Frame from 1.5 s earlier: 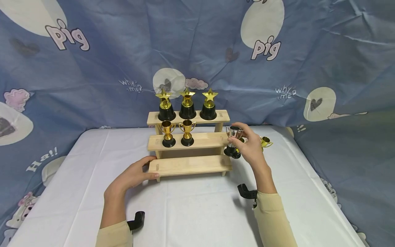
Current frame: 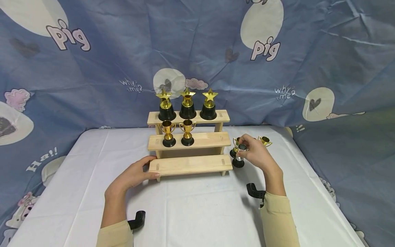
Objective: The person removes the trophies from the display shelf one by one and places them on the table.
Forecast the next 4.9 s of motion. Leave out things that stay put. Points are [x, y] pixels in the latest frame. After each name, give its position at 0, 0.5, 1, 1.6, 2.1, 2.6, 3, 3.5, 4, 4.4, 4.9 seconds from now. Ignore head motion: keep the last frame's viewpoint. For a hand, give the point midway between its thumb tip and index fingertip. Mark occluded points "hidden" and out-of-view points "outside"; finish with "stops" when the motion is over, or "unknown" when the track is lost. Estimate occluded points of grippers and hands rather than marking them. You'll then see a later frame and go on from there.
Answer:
right hand: [233, 150] [233, 153] [234, 154] [231, 147] [222, 140] [212, 138] [204, 136] [196, 132] [188, 127] [184, 125] [182, 125]

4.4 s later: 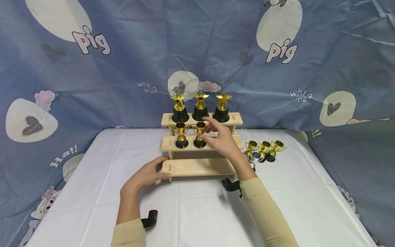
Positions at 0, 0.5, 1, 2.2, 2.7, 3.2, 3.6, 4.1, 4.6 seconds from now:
small bronze cup trophy: [200, 134] [200, 135] [206, 136] [229, 147] [241, 147] [256, 146] [267, 147] [277, 149] [274, 156]
right hand: [197, 127] [195, 127] [202, 129] [225, 140] [238, 139] [253, 139] [265, 139] [275, 140] [272, 148]

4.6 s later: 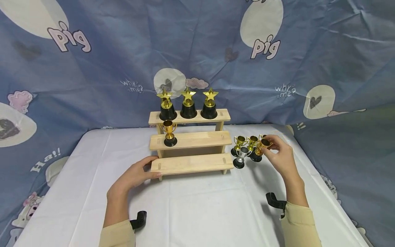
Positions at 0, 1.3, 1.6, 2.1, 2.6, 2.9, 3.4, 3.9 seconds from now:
small bronze cup trophy: [260, 150] [253, 157] [253, 158] [248, 161] stops
right hand: [259, 143] [252, 151] [252, 152] [257, 145] [239, 142] [225, 142] [203, 140] [178, 131]

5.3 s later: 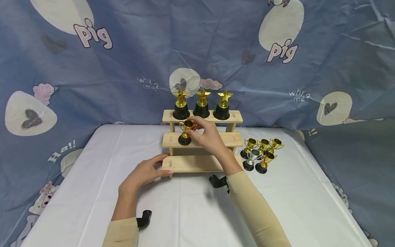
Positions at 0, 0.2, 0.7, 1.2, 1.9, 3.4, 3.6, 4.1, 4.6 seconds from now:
small bronze cup trophy: [186, 132] [190, 130] [204, 133] [216, 135] [235, 140] [287, 141] [291, 142] [293, 146] [287, 155]
right hand: [183, 125] [187, 124] [201, 126] [213, 128] [233, 132] [282, 133] [286, 134] [288, 138] [281, 147]

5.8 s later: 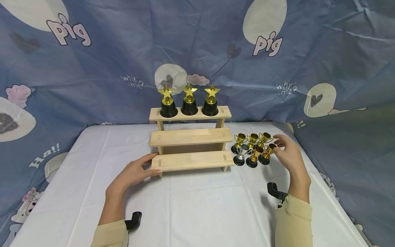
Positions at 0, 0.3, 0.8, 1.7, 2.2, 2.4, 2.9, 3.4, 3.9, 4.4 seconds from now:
right hand: [271, 142] [264, 136] [248, 132] [225, 122] [217, 113] [215, 107] [212, 94] [209, 90] [209, 92] [213, 95]

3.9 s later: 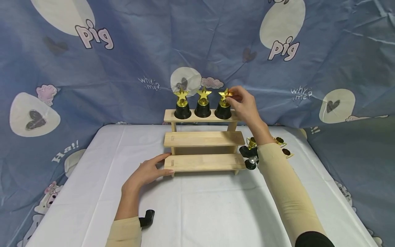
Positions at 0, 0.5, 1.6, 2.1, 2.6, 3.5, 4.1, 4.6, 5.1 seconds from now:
gold star trophy: [224, 104] [227, 106] [235, 117] [240, 127] [243, 140] [254, 159] [259, 166] [257, 172] [258, 173]
right hand: [223, 95] [227, 98] [235, 108] [243, 118] [245, 131] [255, 151] [261, 158] [259, 165] [260, 167]

